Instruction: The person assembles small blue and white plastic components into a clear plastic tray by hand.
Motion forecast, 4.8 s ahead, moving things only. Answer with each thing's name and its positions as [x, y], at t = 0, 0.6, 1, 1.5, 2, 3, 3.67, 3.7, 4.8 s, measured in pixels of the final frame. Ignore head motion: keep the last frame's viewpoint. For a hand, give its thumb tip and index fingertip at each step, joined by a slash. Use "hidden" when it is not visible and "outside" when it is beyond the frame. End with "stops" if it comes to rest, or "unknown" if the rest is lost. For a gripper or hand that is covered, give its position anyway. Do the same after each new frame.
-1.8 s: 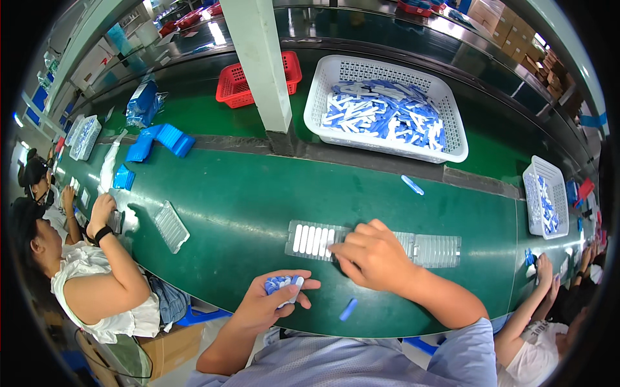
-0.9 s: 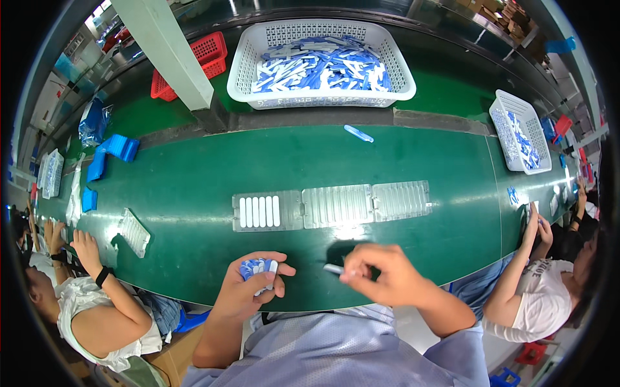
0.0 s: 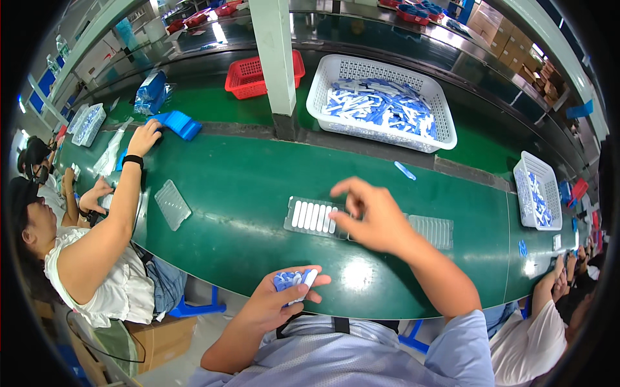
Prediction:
bunch of blue and white plastic pieces: [294, 281] [302, 279] [297, 277] [296, 268] [315, 258] [321, 254] [321, 256] stops
blue and white plastic piece: hidden [354, 241] [344, 222] stops
blue and white plastic piece: hidden hidden hidden hidden [335, 253] [366, 225] [361, 223] stops
left hand: [307, 286]/[317, 270] [316, 285]/[324, 271] [310, 282]/[315, 268] [309, 274]/[314, 258] [332, 260]/[340, 249] [339, 256]/[342, 247] [342, 260]/[344, 251] [341, 259]/[343, 251] [347, 263]/[347, 256]
right hand: [333, 226]/[336, 203] [368, 244]/[361, 232] [358, 216]/[357, 213] [345, 220]/[340, 196] [356, 256]/[353, 251] [369, 245]/[375, 238] [369, 233]/[374, 228] [366, 238]/[372, 231] [383, 227]/[381, 220]

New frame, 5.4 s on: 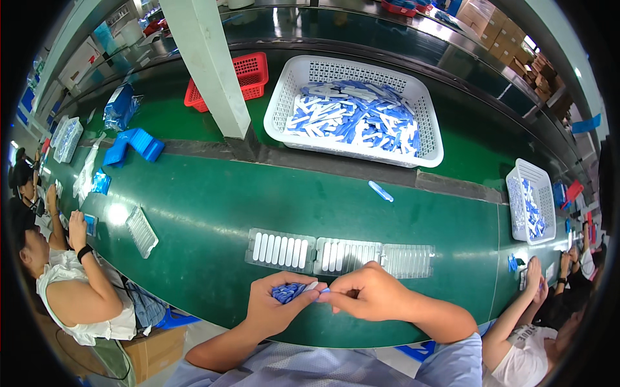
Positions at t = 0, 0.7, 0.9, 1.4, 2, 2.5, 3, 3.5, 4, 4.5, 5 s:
bunch of blue and white plastic pieces: [291, 292] [283, 285] [285, 290] [296, 294] [303, 295] [292, 290] [307, 303] [300, 296] [302, 297] [314, 303] [299, 292]
blue and white plastic piece: [325, 291] [348, 257] stops
blue and white plastic piece: hidden hidden hidden hidden [322, 296] [353, 257] stops
blue and white plastic piece: hidden hidden hidden hidden hidden hidden hidden hidden hidden [340, 300] [367, 277]
left hand: [316, 293]/[315, 281] [300, 296]/[306, 275] [303, 303]/[310, 276] [317, 305]/[324, 284] [323, 301]/[330, 297] [313, 293]/[321, 284] [329, 309]/[340, 299] [322, 301]/[331, 292] [324, 303]/[333, 293] [336, 309]/[344, 302] [316, 302]/[325, 280]
right hand: [329, 298]/[334, 300] [357, 276]/[357, 266] [354, 283]/[353, 265] [342, 302]/[332, 296] [337, 298]/[335, 292] [356, 289]/[358, 269] [365, 276]/[366, 269] [359, 285]/[364, 262] [369, 276]/[375, 264] [358, 298]/[358, 292] [374, 286]/[375, 273]

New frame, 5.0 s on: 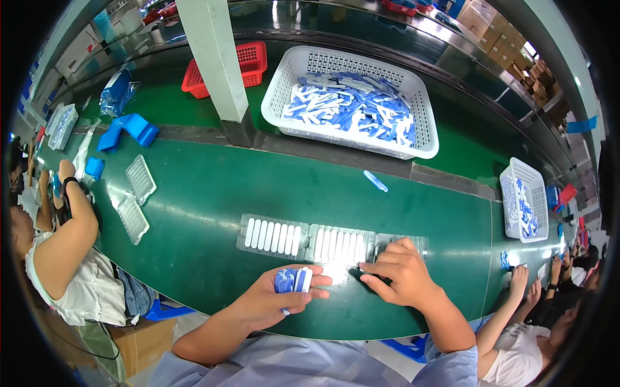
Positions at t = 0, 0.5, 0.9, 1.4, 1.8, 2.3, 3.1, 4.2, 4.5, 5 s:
bunch of blue and white plastic pieces: [292, 281] [299, 286] [304, 286] [294, 284] [291, 283] [306, 289] [320, 273] [327, 297] [327, 299] [321, 291]
blue and white plastic piece: [360, 268] [366, 248] stops
blue and white plastic piece: hidden hidden [385, 254] [398, 240] [390, 241] [392, 250] [386, 251] stops
left hand: [308, 291]/[318, 270] [316, 297]/[327, 280] [324, 296]/[334, 279] [312, 294]/[320, 277] [308, 296]/[316, 273] [322, 301]/[332, 286] [339, 286]/[348, 273] [345, 309]/[358, 273] [347, 311]/[360, 276] [339, 300]/[345, 299]
right hand: [367, 277]/[369, 263] [366, 285]/[366, 268] [393, 261]/[394, 252] [409, 248]/[407, 235] [388, 269]/[391, 253] [384, 285]/[383, 266] [393, 267]/[391, 259] [350, 305]/[349, 291] [353, 307]/[353, 297] [353, 303]/[354, 290]

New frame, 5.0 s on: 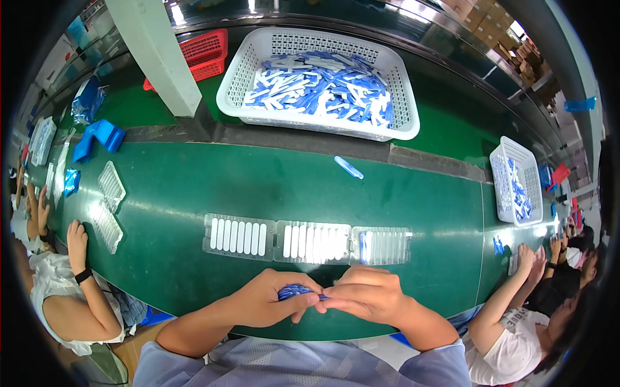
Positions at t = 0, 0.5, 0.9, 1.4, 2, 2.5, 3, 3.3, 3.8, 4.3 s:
bunch of blue and white plastic pieces: [294, 292] [290, 290] [283, 281] [287, 287] [300, 290] [304, 301] [304, 305] [305, 304] [299, 307] [295, 303]
blue and white plastic piece: [323, 297] [318, 292] [314, 288] [324, 288] [347, 262] [381, 233] [373, 243] [368, 254] [369, 241] [373, 249]
left hand: [314, 302]/[322, 299] [312, 300]/[318, 301] [309, 294]/[313, 291] [313, 295]/[319, 287] [320, 297]/[329, 295] [322, 304]/[332, 303] [321, 308]/[332, 304] [323, 308]/[332, 305] [315, 310]/[325, 305] [313, 307]/[322, 304]
right hand: [328, 305]/[328, 292] [321, 305]/[311, 290] [326, 294]/[311, 274] [333, 291]/[334, 288] [362, 264]/[358, 255] [394, 226]/[391, 230] [378, 238]/[375, 212] [373, 242]/[375, 216] [373, 234]/[375, 212] [376, 231]/[376, 229]

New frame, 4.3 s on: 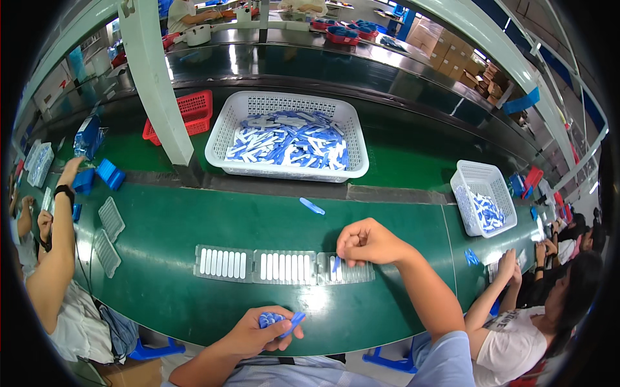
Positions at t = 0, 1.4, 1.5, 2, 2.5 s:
bunch of blue and white plastic pieces: [275, 320] [274, 310] [272, 310] [257, 310] [265, 310]
clear plastic tray: [224, 263] [209, 260] [196, 259] [168, 259] [168, 259]
clear plastic tray: [285, 267] [269, 268] [254, 268] [219, 275] [219, 275]
clear plastic tray: [346, 269] [332, 265] [317, 267] [292, 275] [289, 274]
blue and white plastic piece: [231, 264] [216, 262] [203, 260] [172, 261] [172, 261]
blue and white plastic piece: [237, 265] [222, 262] [208, 261] [177, 262] [177, 262]
blue and white plastic piece: [243, 266] [228, 263] [214, 262] [181, 263] [181, 263]
blue and white plastic piece: [263, 266] [248, 265] [233, 265] [198, 270] [198, 270]
blue and white plastic piece: [269, 267] [254, 266] [238, 266] [203, 271] [203, 271]
blue and white plastic piece: [276, 267] [260, 267] [244, 267] [209, 273] [209, 273]
blue and white plastic piece: [282, 267] [266, 268] [251, 268] [215, 274] [215, 274]
blue and white plastic piece: [288, 268] [273, 268] [257, 269] [220, 276] [220, 276]
blue and white plastic piece: [294, 268] [279, 269] [264, 269] [226, 277] [226, 277]
blue and white plastic piece: [300, 269] [286, 270] [270, 270] [232, 278] [232, 278]
blue and white plastic piece: [307, 269] [293, 270] [276, 271] [238, 279] [238, 279]
blue and white plastic piece: [335, 266] [313, 265] [298, 267] [275, 273] [271, 272]
blue and white plastic piece: [333, 272] [320, 265] [304, 267] [282, 274] [277, 272]
blue and white plastic piece: [340, 271] [326, 265] [310, 267] [288, 274] [284, 273]
left hand: [290, 323]/[300, 322] [282, 306]/[297, 305] [281, 308]/[296, 305] [267, 306]/[282, 303] [275, 307]/[286, 307]
right hand: [341, 255]/[341, 254] [338, 285]/[335, 244] [324, 289]/[318, 249] [290, 299]/[277, 271] [301, 285]/[300, 279]

